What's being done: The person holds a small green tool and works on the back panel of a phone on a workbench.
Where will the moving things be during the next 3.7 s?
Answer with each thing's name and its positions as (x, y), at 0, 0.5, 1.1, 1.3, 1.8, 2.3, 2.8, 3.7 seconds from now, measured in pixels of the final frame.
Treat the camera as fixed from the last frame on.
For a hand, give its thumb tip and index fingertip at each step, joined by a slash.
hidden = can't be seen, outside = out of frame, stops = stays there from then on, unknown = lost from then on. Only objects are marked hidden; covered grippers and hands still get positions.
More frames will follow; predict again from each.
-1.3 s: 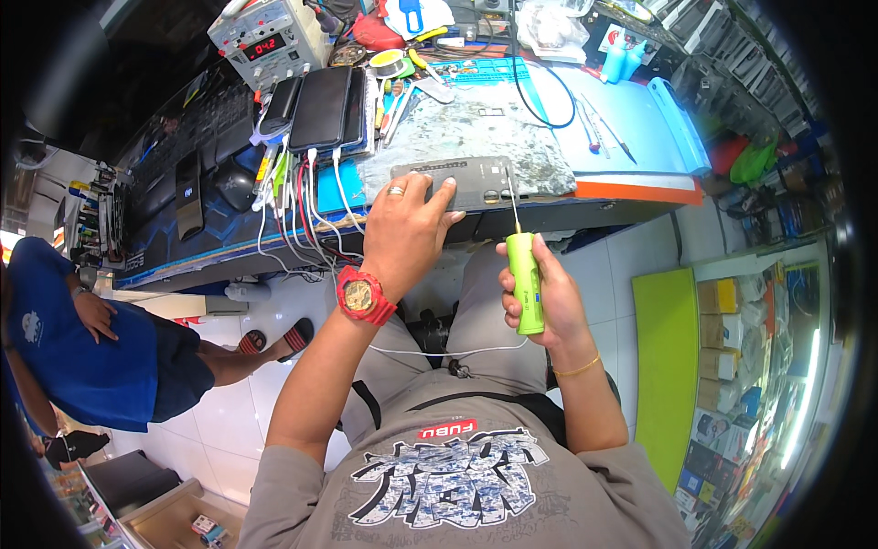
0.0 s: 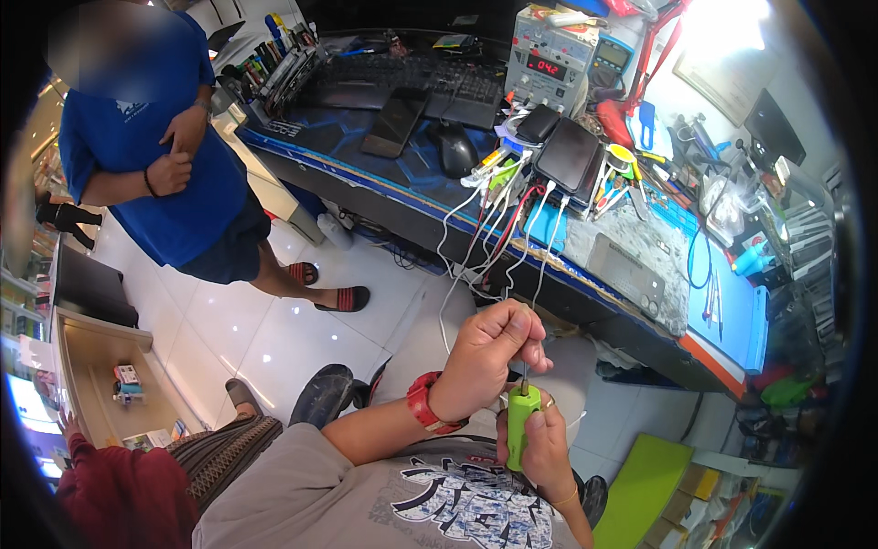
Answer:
green rotary tool with metal rod: (521, 419) (494, 456) (535, 429) (507, 451) (596, 430) (492, 390) (410, 334) (457, 334)
white charging cable: (444, 334) (444, 334) (444, 334) (444, 334) (444, 334) (444, 334) (487, 371) (477, 416)
left hand: (520, 312)/(536, 334) (399, 186)/(426, 209) (555, 315)/(563, 327) (449, 191)/(466, 204) (538, 337)/(537, 318) (503, 390)/(504, 369) (395, 305)/(413, 289) (424, 307)/(452, 298)
right hand: (532, 410)/(509, 388) (500, 452)/(474, 431) (544, 414)/(520, 397) (517, 440)/(501, 425) (611, 418)/(599, 399) (513, 425)/(529, 393) (606, 401)/(600, 403) (489, 395)/(474, 404)

